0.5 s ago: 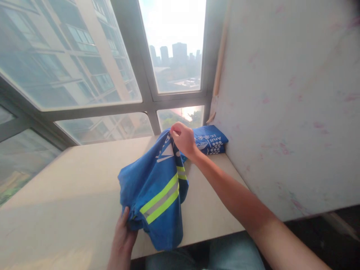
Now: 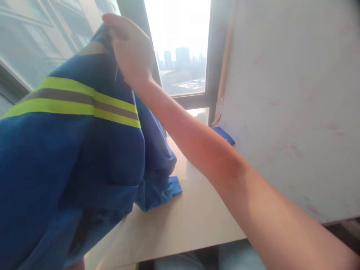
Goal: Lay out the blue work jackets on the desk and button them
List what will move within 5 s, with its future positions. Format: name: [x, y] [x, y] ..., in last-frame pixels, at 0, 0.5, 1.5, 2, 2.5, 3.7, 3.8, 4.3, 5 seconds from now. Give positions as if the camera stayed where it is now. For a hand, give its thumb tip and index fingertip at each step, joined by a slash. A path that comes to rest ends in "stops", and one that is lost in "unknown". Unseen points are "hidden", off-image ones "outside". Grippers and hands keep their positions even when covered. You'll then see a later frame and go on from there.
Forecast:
blue work jacket with reflective stripes: [84, 150] [141, 198] [151, 186] [144, 192] [137, 198] [150, 195] stops
right hand: [122, 29]/[105, 23] [174, 164]/[172, 161] unknown

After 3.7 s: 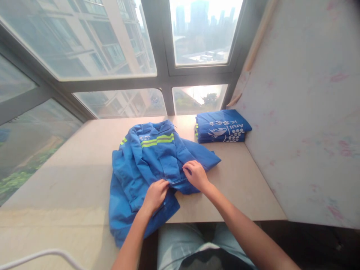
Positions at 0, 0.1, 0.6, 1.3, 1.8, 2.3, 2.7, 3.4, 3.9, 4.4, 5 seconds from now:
left hand: [166, 186]/[172, 185] [167, 187]/[172, 186] [169, 189]/[171, 189] [169, 188]/[171, 189] [170, 189]/[172, 190] [169, 191]/[173, 193] [175, 193]/[179, 193] [165, 186]/[167, 183] [170, 185]/[169, 177] [170, 183]/[168, 175] [165, 182]/[171, 178]
right hand: [184, 169]/[181, 171] [177, 181]/[176, 178] [175, 187]/[175, 186] [174, 188]/[176, 191] [176, 190]/[176, 192] [176, 192]/[173, 192] [177, 185]/[175, 187] [176, 181]/[171, 180] [174, 179]/[174, 179] [173, 177]/[169, 176] [173, 178]/[171, 179]

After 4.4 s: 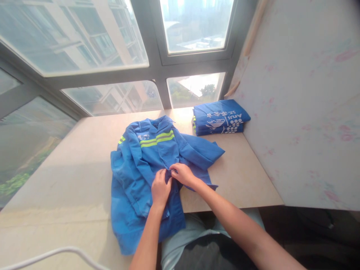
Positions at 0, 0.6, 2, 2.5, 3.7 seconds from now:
blue work jacket with reflective stripes: [156, 171] [157, 172] [156, 176] [159, 177] [160, 180]
left hand: [170, 177]/[167, 169] [164, 176]/[170, 172] [164, 168]/[164, 160] [165, 162]/[169, 158] [143, 171]/[149, 166]
right hand: [172, 171]/[168, 170] [172, 172]/[170, 173] [170, 159]/[169, 157] [171, 162]/[167, 160] [186, 149]/[182, 147]

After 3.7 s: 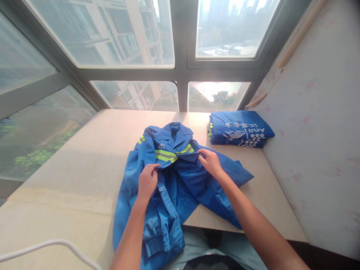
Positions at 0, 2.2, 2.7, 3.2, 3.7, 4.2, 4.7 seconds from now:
blue work jacket with reflective stripes: [170, 184] [168, 180] [147, 143] [155, 159] [152, 159] [120, 162] [100, 168]
left hand: [155, 171]/[161, 167] [99, 162]/[97, 169] [74, 74]/[63, 69] unknown
right hand: [201, 156]/[197, 153] [228, 136]/[225, 135] [134, 67]/[132, 77] [191, 155]/[187, 157] [241, 186]/[233, 177] stops

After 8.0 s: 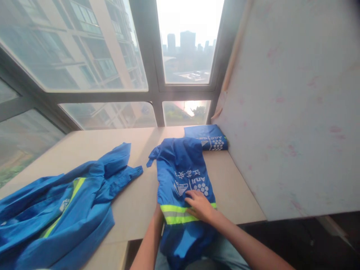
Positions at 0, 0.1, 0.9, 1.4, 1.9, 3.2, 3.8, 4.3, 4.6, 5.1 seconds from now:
darker blue work jacket with reflective stripes: [184, 191] [185, 192] [182, 183] [180, 180] [182, 177] [182, 172] [182, 172] [185, 175] stops

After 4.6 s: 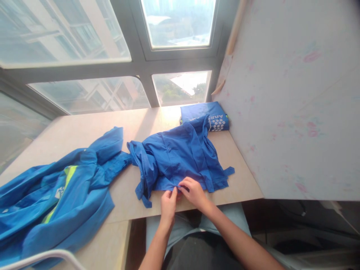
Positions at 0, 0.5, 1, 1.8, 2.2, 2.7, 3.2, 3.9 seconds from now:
left hand: [178, 187]/[179, 190] [175, 188]/[176, 197] [175, 188]/[176, 198] [172, 192]/[173, 198] [162, 195]/[165, 194] [178, 175]/[177, 167] [174, 177]/[179, 173] [174, 182]/[180, 178]
right hand: [180, 187]/[178, 188] [179, 187]/[177, 189] [178, 188]/[177, 191] [196, 168]/[193, 171] [198, 168]/[192, 162] [182, 172]/[178, 173] [178, 175]/[177, 176] [183, 171]/[180, 171]

